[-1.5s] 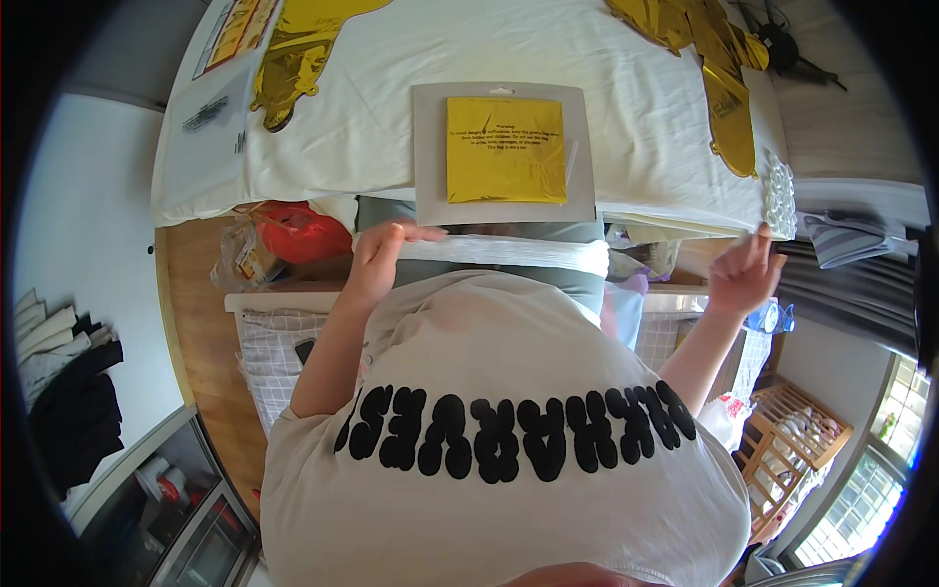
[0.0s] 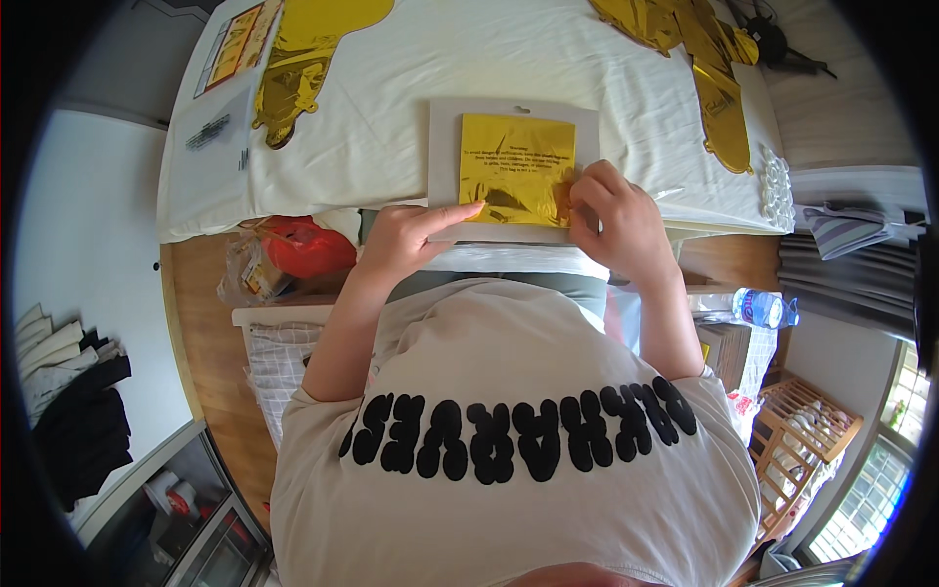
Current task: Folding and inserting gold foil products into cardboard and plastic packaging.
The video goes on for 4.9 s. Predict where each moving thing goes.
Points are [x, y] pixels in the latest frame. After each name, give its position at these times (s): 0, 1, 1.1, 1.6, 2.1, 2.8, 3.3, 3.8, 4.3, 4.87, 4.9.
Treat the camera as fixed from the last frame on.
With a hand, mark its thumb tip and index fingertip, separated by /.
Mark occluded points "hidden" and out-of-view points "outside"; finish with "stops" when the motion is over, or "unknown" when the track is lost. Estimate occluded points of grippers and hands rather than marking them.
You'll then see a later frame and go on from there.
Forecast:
clear packet with gold foil and cardboard backing: [515, 170] [507, 171] [507, 170] [509, 168] [509, 169] [507, 180] [506, 192] [497, 199] [509, 196] [514, 101] [511, 103]
left hand: [450, 237]/[478, 202] [458, 250]/[458, 217] [457, 245]/[458, 219] [444, 228]/[454, 209] [442, 220]/[446, 190] [417, 222]/[405, 185] [485, 259]/[501, 240] [494, 248]/[499, 241] [426, 231]/[433, 238] [435, 132]/[421, 116] [435, 125]/[419, 111]
right hand: [580, 211]/[581, 204] [580, 249]/[581, 232] [584, 244]/[584, 231] [585, 232]/[588, 238] [581, 233]/[589, 239] [588, 235]/[578, 236] [583, 246]/[575, 249] [538, 261]/[536, 251] [576, 252]/[555, 256] [599, 150]/[605, 145] [597, 142]/[603, 136]

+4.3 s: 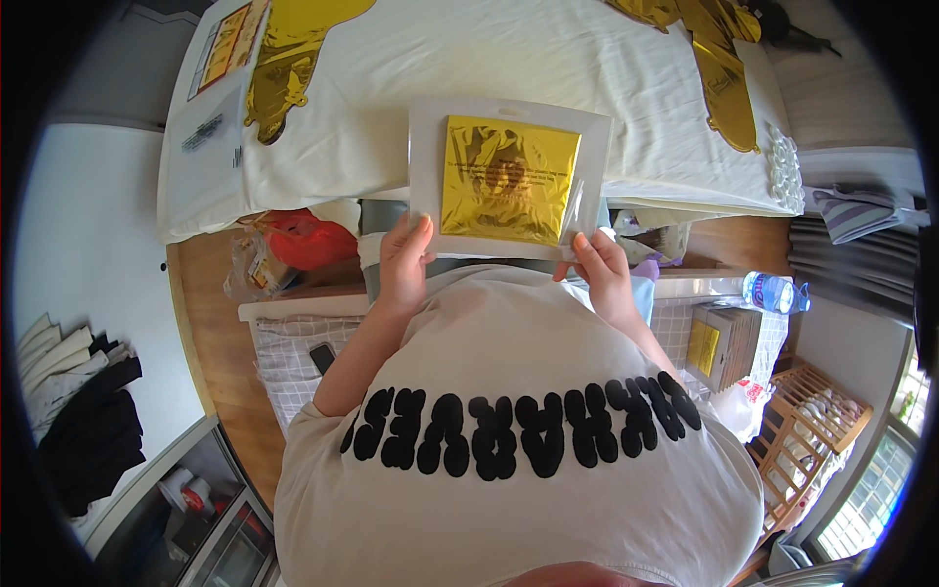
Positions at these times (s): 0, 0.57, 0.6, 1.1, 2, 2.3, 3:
clear packet with gold foil and cardboard backing: [508, 181] [510, 81] [506, 84] [491, 64] [515, 88] [533, 94] [771, 336]
left hand: [424, 219]/[431, 225] [426, 118]/[410, 103] [425, 111]/[409, 98] [447, 69]/[443, 51] [432, 57]/[454, 51] [473, 66]/[480, 56] [449, 156]/[466, 138]
right hand: [578, 236]/[557, 241] [597, 129]/[604, 125] [595, 121]/[601, 115] [578, 95]/[584, 91] [611, 74]/[584, 76] [631, 86]/[609, 82] [789, 356]/[793, 352]

